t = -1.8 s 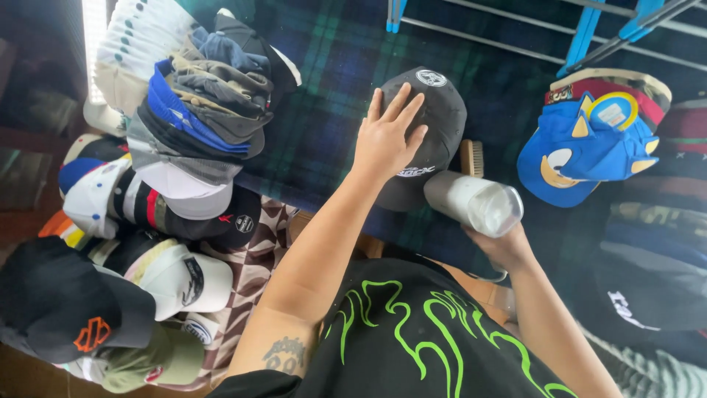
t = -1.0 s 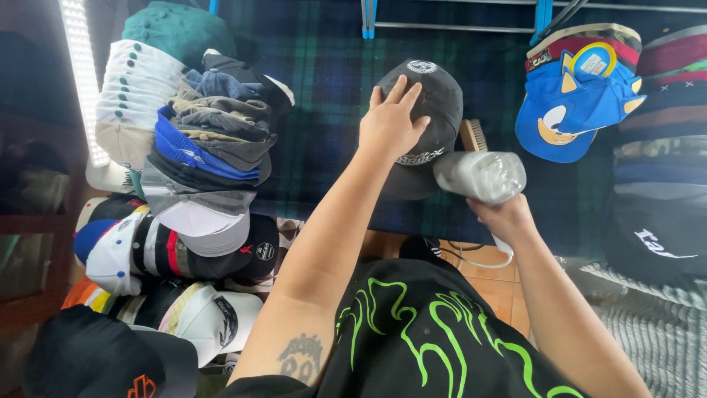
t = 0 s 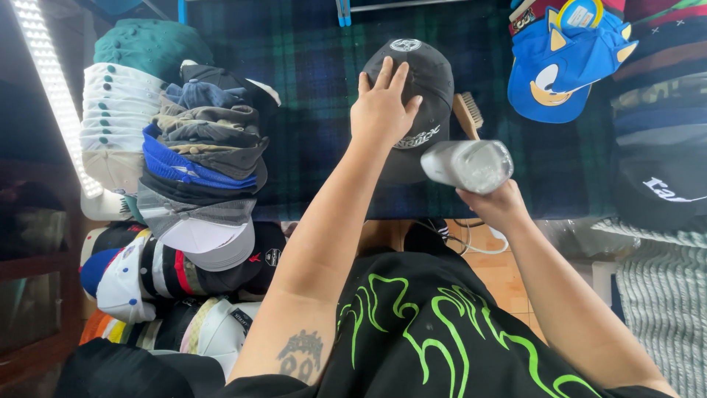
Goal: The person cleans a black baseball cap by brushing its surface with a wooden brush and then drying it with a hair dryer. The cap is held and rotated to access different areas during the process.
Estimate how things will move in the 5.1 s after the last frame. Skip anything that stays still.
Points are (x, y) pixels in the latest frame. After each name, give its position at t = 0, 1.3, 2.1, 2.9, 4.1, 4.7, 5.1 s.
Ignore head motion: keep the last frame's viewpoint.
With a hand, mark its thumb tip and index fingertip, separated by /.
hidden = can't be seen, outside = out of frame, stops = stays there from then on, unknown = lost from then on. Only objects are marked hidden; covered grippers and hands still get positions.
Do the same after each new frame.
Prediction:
white handheld hair dryer: (468, 166) (407, 186) (345, 159) (428, 189) (374, 161) (445, 180) (468, 171)
left hand: (419, 96)/(402, 62) (414, 95)/(401, 62) (399, 95)/(395, 77) (355, 144)/(356, 147) (345, 166)/(378, 162) (384, 165)/(390, 168) (384, 164)/(389, 170)
right hand: (462, 192)/(477, 186) (414, 215)/(422, 165) (359, 176)/(363, 139) (426, 224)/(442, 214) (373, 191)/(393, 146) (434, 205)/(458, 201) (457, 197)/(475, 199)

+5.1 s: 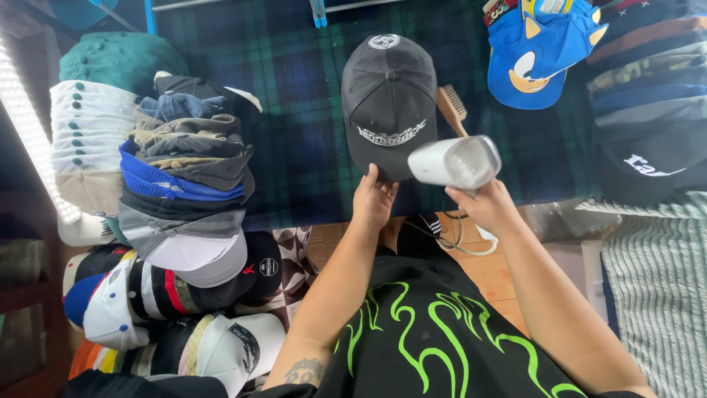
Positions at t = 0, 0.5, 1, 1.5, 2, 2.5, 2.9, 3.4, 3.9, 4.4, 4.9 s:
white handheld hair dryer: (456, 164) (473, 143) (482, 128) (479, 108) (471, 46) (463, 26) (460, 14) outside outside (351, 4) (319, 7)
left hand: (372, 164)/(377, 169) (401, 166)/(394, 168) (409, 161)/(417, 165) (401, 160)/(408, 165) (405, 158)/(407, 161) (393, 153)/(395, 156) (373, 158)/(373, 154) (364, 155)/(365, 151) (367, 151)/(368, 146) (366, 154)/(367, 145) (359, 160)/(359, 151)
right hand: (448, 191)/(465, 191) (462, 170)/(473, 177) (479, 148)/(479, 140) (481, 122)/(480, 122) (479, 58)/(476, 63) (475, 37)/(471, 43) (475, 27)/(465, 27) (473, 18)/(461, 8) (431, 15)/(433, 7) (367, 28)/outside (335, 27)/outside

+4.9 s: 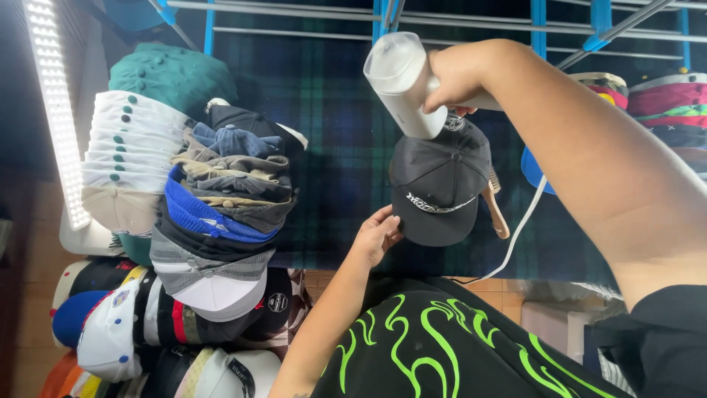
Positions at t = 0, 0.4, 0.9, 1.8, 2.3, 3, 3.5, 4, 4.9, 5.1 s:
black baseball cap with white lettering: (440, 181) (439, 183) (433, 189) (441, 177) (447, 177) (447, 176) (440, 176) (443, 174) (473, 148) (541, 96)
white handheld hair dryer: (405, 84) (390, 97) (447, 110) (540, 210) (543, 212) (560, 216) stops
left hand: (398, 218)/(396, 206) (397, 219)/(397, 208) (392, 223)/(393, 211) (421, 236)/(415, 231) (430, 235)/(421, 232) (390, 228)/(373, 219) (396, 207)/(385, 186) (405, 208)/(399, 186) (425, 173)/(408, 146) (503, 192)/(474, 140)
right hand: (426, 113)/(424, 78) (412, 125)/(416, 83) (442, 154)/(453, 133) (539, 217)/(533, 221) (537, 229)/(536, 239) (500, 238)/(492, 211) (472, 219)/(477, 202) (477, 219)/(482, 202) (513, 209)/(519, 179) (566, 182)/(578, 142)

